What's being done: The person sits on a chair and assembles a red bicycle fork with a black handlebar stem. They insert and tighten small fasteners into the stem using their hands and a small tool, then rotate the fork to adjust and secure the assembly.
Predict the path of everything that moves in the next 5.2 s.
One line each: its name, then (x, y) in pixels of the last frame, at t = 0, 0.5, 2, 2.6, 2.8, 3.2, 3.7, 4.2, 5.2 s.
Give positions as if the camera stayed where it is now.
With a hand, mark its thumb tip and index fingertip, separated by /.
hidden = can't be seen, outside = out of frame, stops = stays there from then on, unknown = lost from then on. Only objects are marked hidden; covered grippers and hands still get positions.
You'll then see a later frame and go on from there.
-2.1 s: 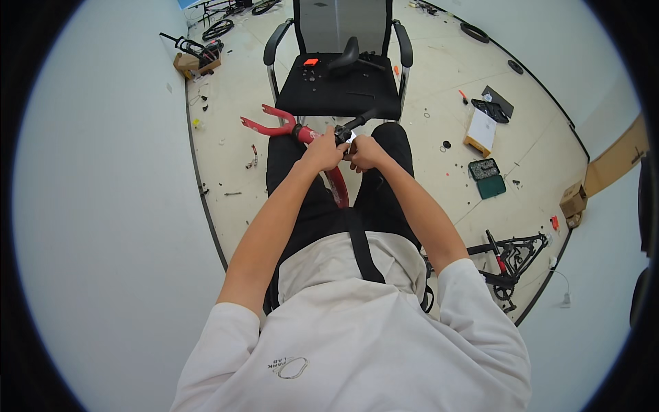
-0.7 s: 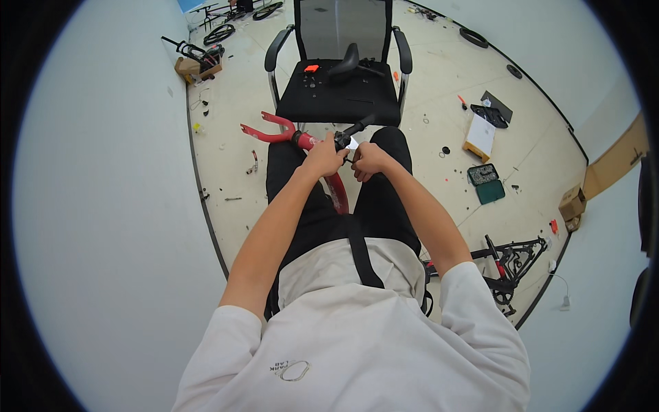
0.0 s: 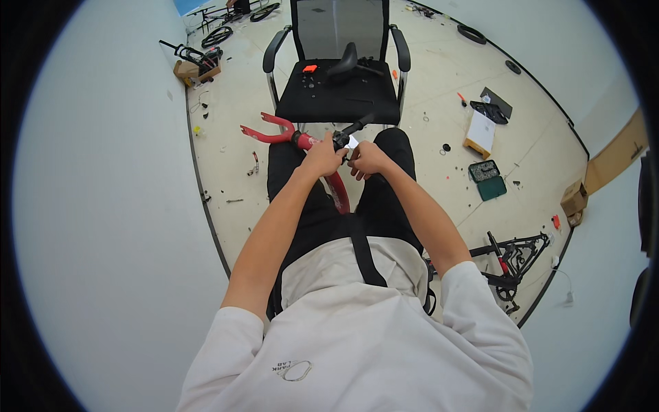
right hand: (353, 165)/(354, 169) (352, 162)/(353, 166) (350, 159)/(352, 163) (347, 157)/(352, 156) (347, 158)/(351, 155) (350, 160)/(353, 162) (350, 160)/(348, 159) (351, 161)/(350, 159) (351, 163)/(354, 166)

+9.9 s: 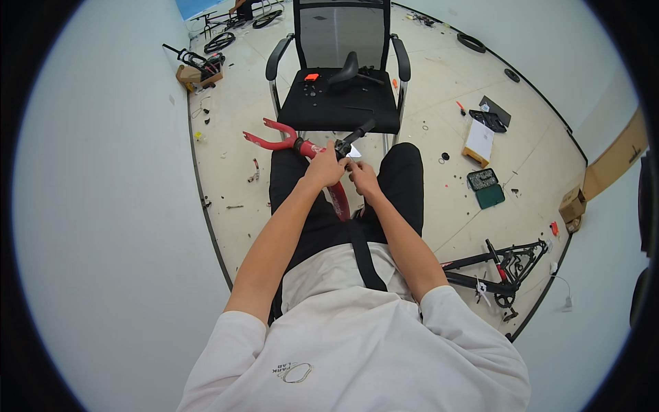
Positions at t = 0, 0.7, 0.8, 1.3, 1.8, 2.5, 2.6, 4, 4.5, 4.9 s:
small black hex key: (350, 166) (351, 166) (350, 166) (348, 168) (350, 167) (359, 192) (358, 192) (358, 166) stops
right hand: (348, 162)/(349, 171) (351, 165)/(351, 169) (350, 165)/(351, 171) (348, 164)/(348, 172) (348, 165)/(347, 172) (358, 183)/(351, 189) (358, 185)/(350, 191) (349, 167)/(350, 172) stops

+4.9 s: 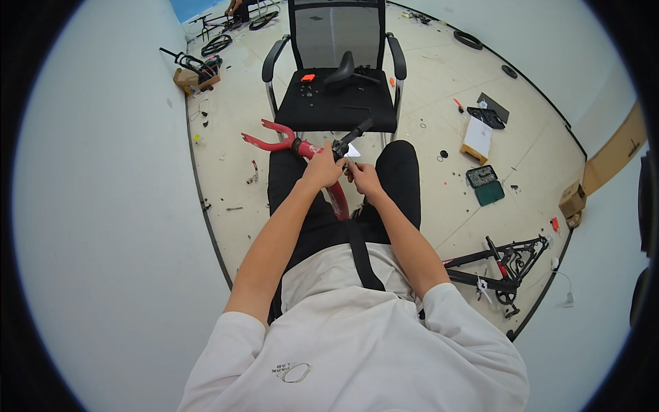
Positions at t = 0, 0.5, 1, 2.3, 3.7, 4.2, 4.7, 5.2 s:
red bicycle fork and frame with black handlebar: (309, 150) (308, 151) (306, 152) (320, 160) (321, 174) (313, 172) (321, 164) (317, 161)
small black hex key: (351, 168) (346, 170) (344, 170) (361, 167) (352, 173) (349, 174) (355, 176) (360, 179)
left hand: (345, 160)/(329, 150) (343, 160)/(328, 150) (337, 159)/(322, 146) (360, 164)/(340, 149) (326, 186)/(322, 156) (344, 182)/(337, 167) (359, 181)/(352, 162) (354, 183)/(348, 163)
right hand: (346, 166)/(347, 174) (345, 162)/(346, 173) (339, 166)/(342, 171) (358, 163)/(355, 175) (349, 170)/(347, 176) (350, 167)/(346, 180) (366, 170)/(359, 179) (361, 171)/(360, 182)

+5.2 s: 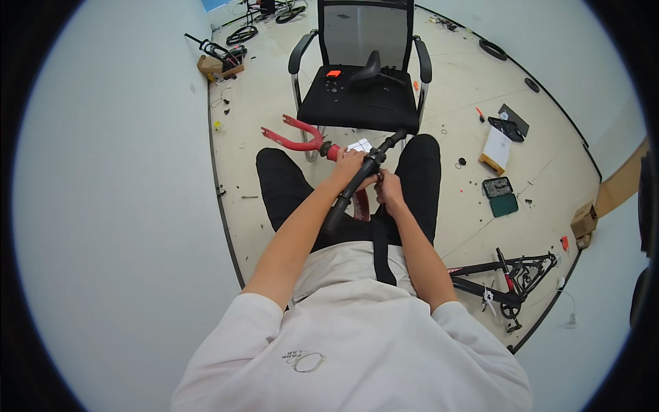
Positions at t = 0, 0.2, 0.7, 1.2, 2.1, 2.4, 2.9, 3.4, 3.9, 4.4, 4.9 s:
red bicycle fork and frame with black handlebar: (339, 156) (333, 156) (331, 158) (323, 159) (328, 162) (335, 161) stops
left hand: (373, 180)/(369, 161) (366, 179)/(364, 159) (366, 182)/(362, 162) (362, 185)/(356, 163) (373, 188)/(361, 165) (379, 183)/(368, 160) (378, 182)/(370, 162) (379, 180)/(370, 158) stops
right hand: (381, 169)/(379, 180) (374, 172)/(372, 181) (373, 171)/(370, 182) (380, 173)/(378, 177) (379, 183)/(381, 189) (385, 182)/(390, 180) (389, 180)/(392, 181) (392, 178)/(395, 179) (389, 176)/(392, 175) stops

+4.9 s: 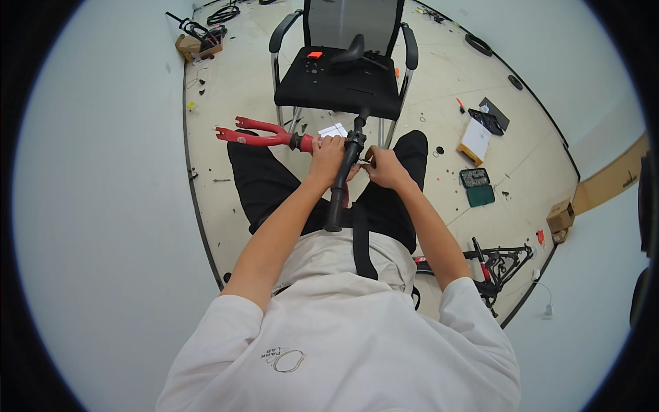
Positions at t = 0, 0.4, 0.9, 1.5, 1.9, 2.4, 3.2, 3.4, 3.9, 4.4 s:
small black hex key: (368, 163) (365, 160) (363, 160) (364, 159) (366, 161) (367, 161) (364, 162) (364, 162) (407, 178) (399, 177)
left hand: (357, 166)/(344, 143) (353, 165)/(344, 146) (350, 165)/(342, 147) (350, 165)/(342, 147) (350, 164)/(343, 146) (350, 161)/(343, 146) (353, 161)/(342, 145) (355, 159)/(342, 146) (352, 156)/(338, 148) (347, 157)/(333, 145)
right hand: (366, 162)/(368, 160) (366, 159)/(369, 160) (363, 159)/(364, 159) (363, 160)/(364, 159) (363, 161)/(364, 158) (363, 161)/(365, 159) (359, 164)/(360, 165) (360, 166)/(361, 165) (399, 181)/(399, 170) (394, 170)/(392, 167)

